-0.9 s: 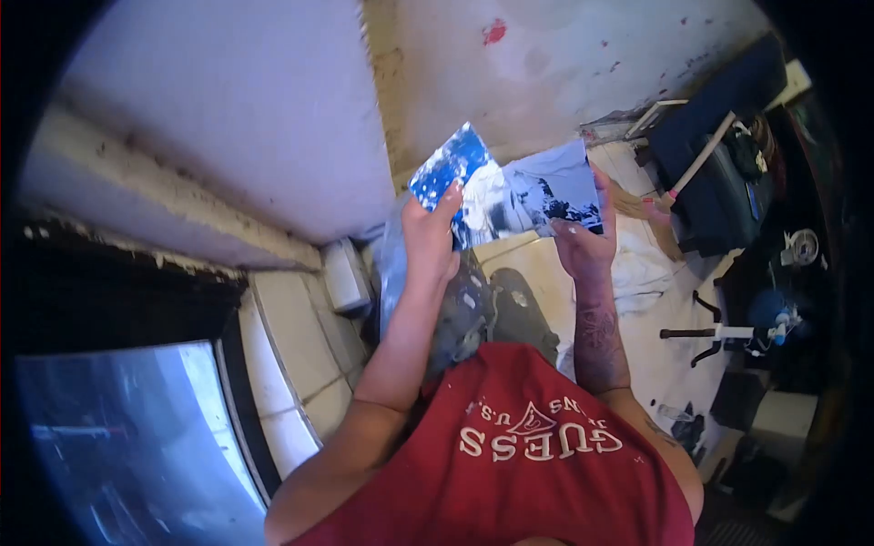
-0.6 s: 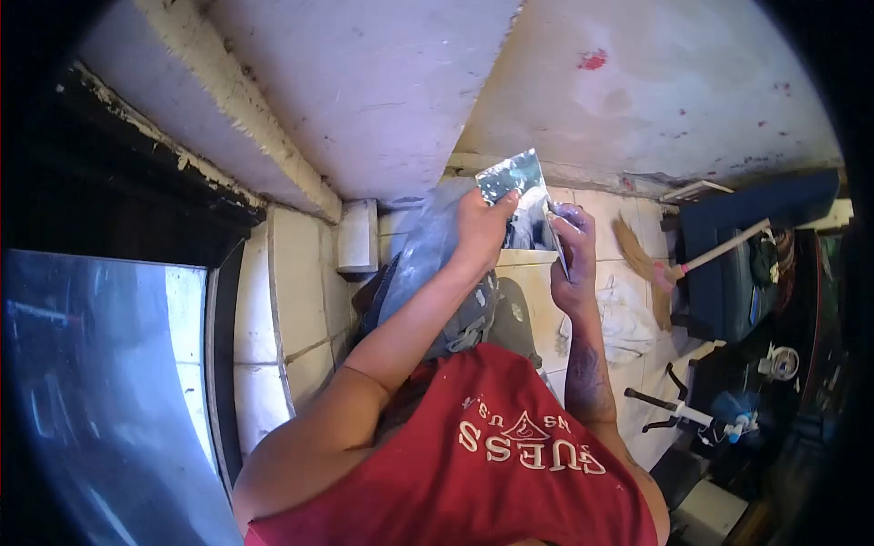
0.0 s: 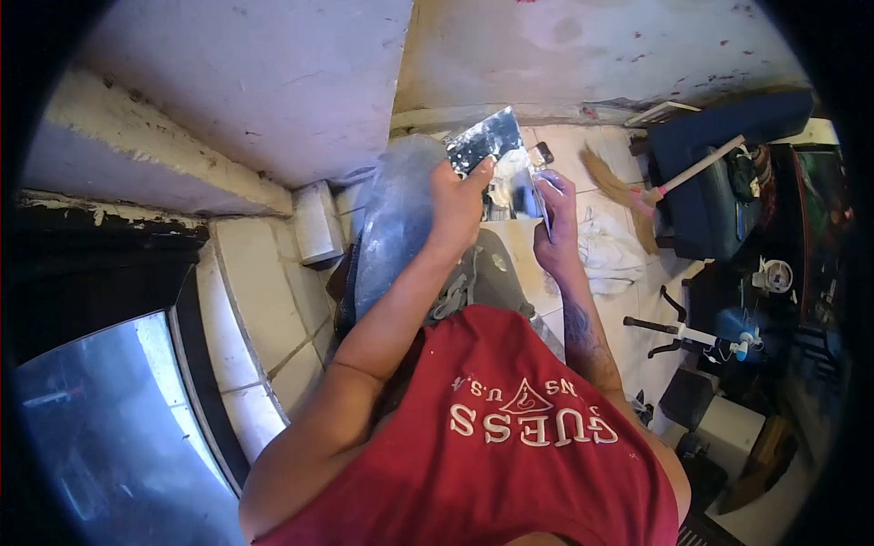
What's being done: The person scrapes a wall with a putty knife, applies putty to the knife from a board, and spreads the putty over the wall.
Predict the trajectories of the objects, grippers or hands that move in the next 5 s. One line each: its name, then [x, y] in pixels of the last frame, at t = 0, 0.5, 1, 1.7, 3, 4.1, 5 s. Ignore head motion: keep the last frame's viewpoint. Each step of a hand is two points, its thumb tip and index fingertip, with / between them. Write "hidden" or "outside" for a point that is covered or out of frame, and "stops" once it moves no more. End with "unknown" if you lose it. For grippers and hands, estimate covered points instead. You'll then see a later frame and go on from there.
putty-smeared metal scraper blades: [497, 161] [508, 160] [501, 176] [489, 192] [504, 166] [489, 146] [490, 143]
flat steel putty knife blade: [544, 205] [528, 160] [534, 187] [507, 203] [528, 158] [524, 166] [510, 157]
left hand: [491, 165]/[490, 156] [506, 141]/[494, 146] [504, 159]/[489, 161] [489, 172]/[487, 174] [500, 145]/[491, 151] [480, 129]/[481, 132] [484, 129]/[478, 135]
right hand: [539, 220]/[534, 182] [550, 186]/[526, 153] [541, 193]/[526, 174] [511, 210]/[494, 192] [542, 174]/[523, 149] [534, 189]/[516, 161] [527, 174]/[504, 155]

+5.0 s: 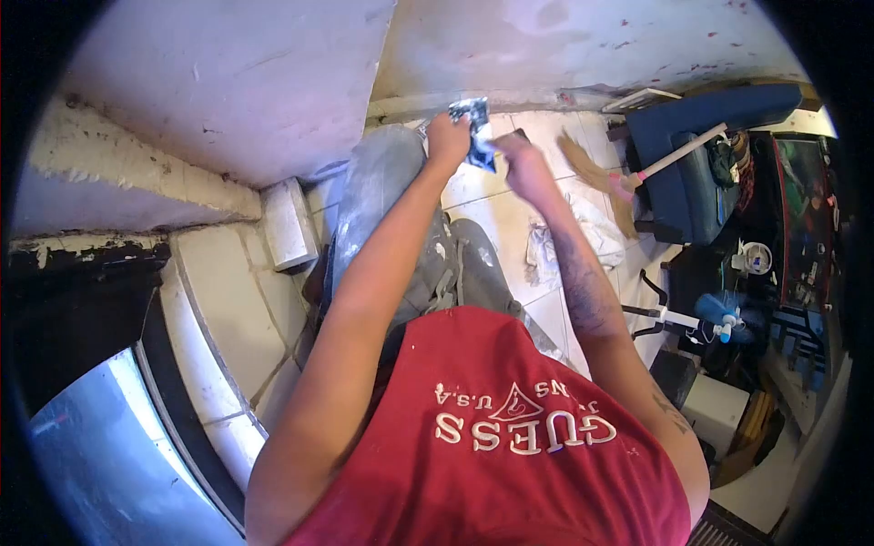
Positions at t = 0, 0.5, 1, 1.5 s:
flat steel putty knife blade: [497, 146] [487, 163] [500, 163] [503, 164]
right hand: [515, 164]/[491, 144] [513, 175]/[486, 160] [521, 171]/[495, 160] [530, 176]/[499, 160]

